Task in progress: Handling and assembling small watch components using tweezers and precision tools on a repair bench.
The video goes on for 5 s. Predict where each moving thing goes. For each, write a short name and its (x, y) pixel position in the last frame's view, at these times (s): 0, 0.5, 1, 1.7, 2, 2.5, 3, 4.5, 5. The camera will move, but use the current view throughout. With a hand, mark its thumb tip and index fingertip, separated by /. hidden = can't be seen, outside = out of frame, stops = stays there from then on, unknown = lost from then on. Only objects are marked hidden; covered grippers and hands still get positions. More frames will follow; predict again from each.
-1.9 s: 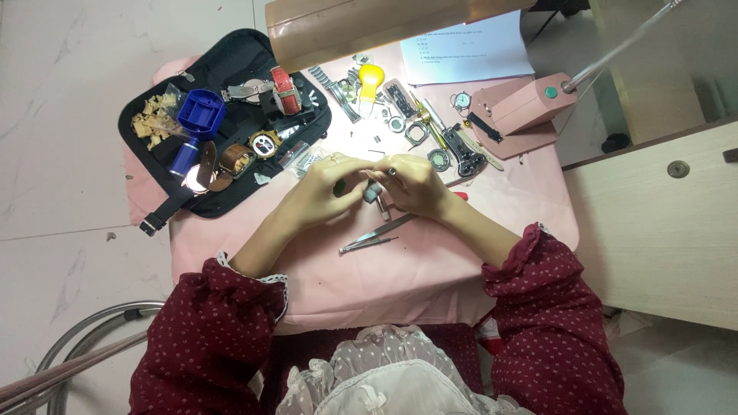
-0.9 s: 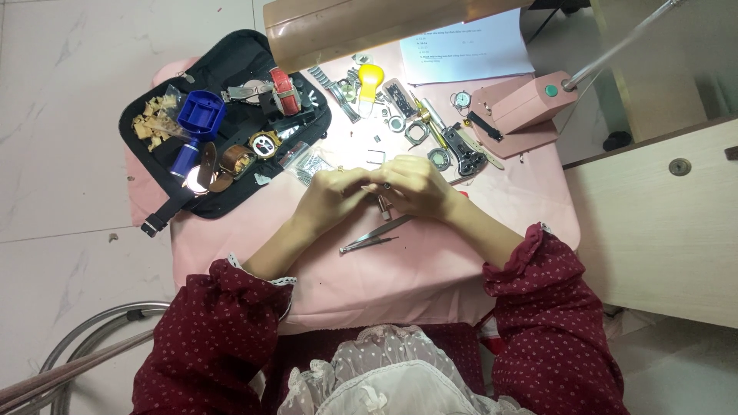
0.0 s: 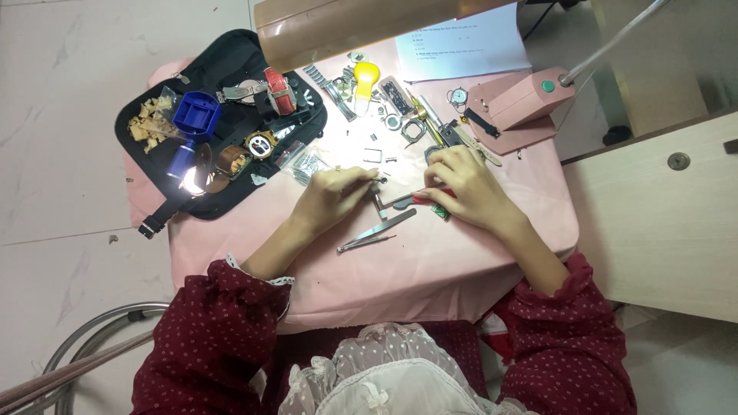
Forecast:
small metal watchmaker's hammer: (398, 201) (410, 185) (407, 159) (425, 162) (409, 151) (352, 191) (356, 181) (361, 197) (365, 203)
right hand: (420, 189)/(430, 181) (423, 172)/(444, 170) (415, 141)/(431, 149) (432, 136)/(443, 149) (410, 145)/(423, 142) (366, 181)/(367, 177) (372, 172)/(370, 170) (374, 181)/(370, 179) (376, 183)/(371, 183)

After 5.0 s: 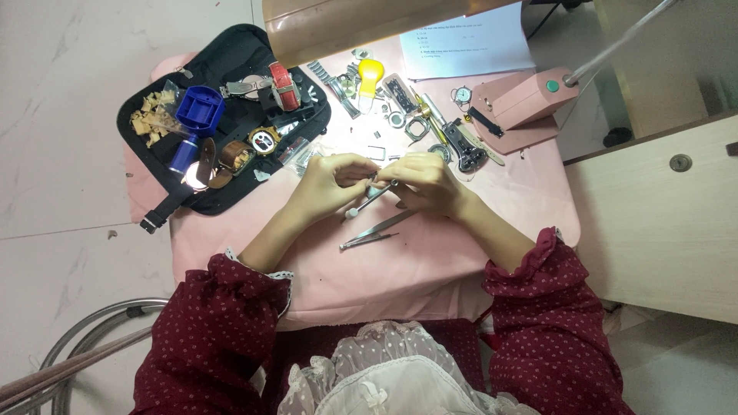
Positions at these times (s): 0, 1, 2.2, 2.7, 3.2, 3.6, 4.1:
small metal watchmaker's hammer: (369, 201) (362, 185) (406, 159) (414, 151) (413, 155) (411, 156) (408, 161)
right hand: (380, 180)/(375, 180) (376, 171)/(372, 171) (418, 127)/(434, 146) (432, 117)/(441, 142) (433, 117)/(441, 139) (429, 117)/(436, 140) (422, 125)/(433, 145)

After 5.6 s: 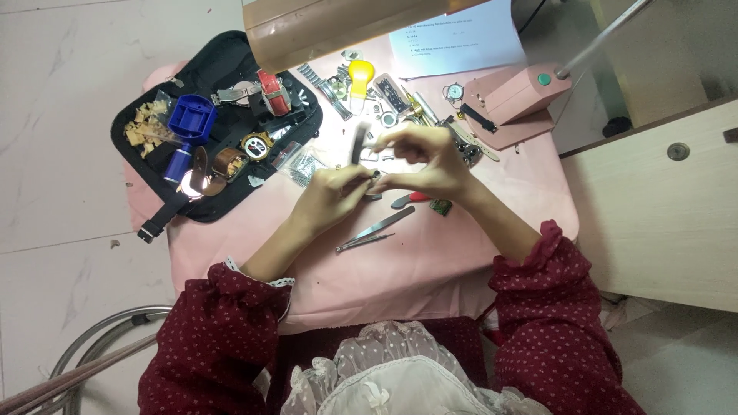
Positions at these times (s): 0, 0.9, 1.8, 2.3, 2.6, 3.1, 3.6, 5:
small metal watchmaker's hammer: (362, 143) (360, 173) (359, 173) (356, 182) (354, 175) (363, 189) (367, 190) (366, 216)
left hand: (368, 184)/(372, 178) (366, 189)/(374, 148) (358, 181)/(364, 148) (360, 181)/(365, 152) (360, 180)/(368, 159) (363, 178)/(367, 160) (362, 180)/(368, 163) (367, 180)/(376, 165)
right hand: (370, 188)/(374, 152) (372, 168)/(371, 165) (372, 165)/(371, 162) (368, 170)/(366, 168) (368, 166)/(364, 164) (370, 164)/(368, 165) (369, 165)/(368, 166) (364, 175)/(364, 178)

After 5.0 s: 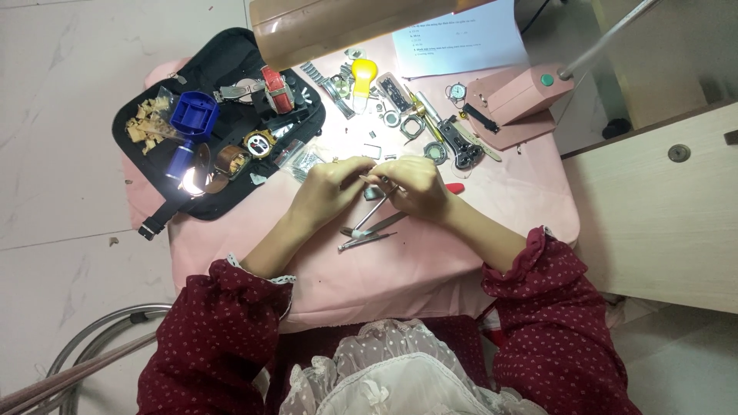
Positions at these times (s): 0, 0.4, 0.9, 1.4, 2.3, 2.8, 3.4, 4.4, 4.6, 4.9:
small metal watchmaker's hammer: (369, 214) (369, 206) (378, 199) (414, 161) (366, 190) (363, 200) (372, 209) stops
right hand: (367, 173)/(367, 177) (366, 169)/(366, 172) (376, 170)/(376, 161) (431, 148)/(438, 156) (381, 177)/(374, 168) (371, 176)/(368, 172) stops

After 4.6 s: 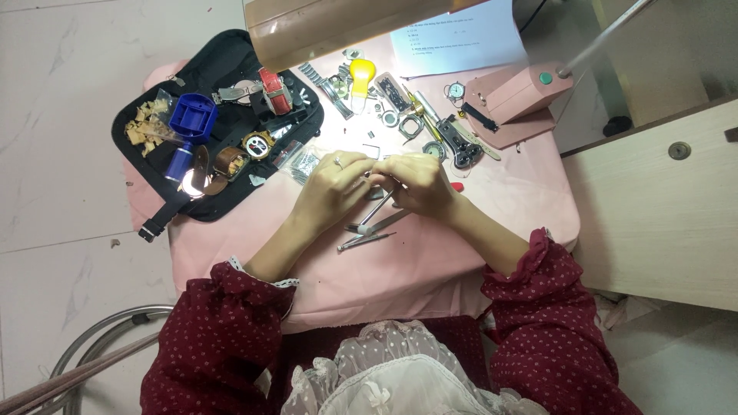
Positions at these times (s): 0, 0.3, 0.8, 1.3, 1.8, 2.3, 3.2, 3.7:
small metal watchmaker's hammer: (375, 212) (374, 212) (381, 207) (402, 180) (409, 168) (365, 173) (375, 182) (375, 192)
tiny metal watch band link: (367, 173) (370, 173) (376, 173) (380, 173) (378, 168) (375, 156) hidden hidden
left hand: (372, 177)/(377, 165) (374, 179)/(380, 171) (374, 177)/(379, 172) (373, 176)/(378, 174) (372, 178)/(378, 173) (372, 179)/(377, 170) (367, 182)/(377, 167) (366, 192)/(377, 179)
right hand: (370, 176)/(371, 174) (366, 177)/(368, 174) (368, 182)/(368, 171) (422, 167)/(430, 175) (413, 179)/(426, 163) (373, 162)/(368, 149) (379, 162)/(379, 161) (378, 172)/(378, 168)

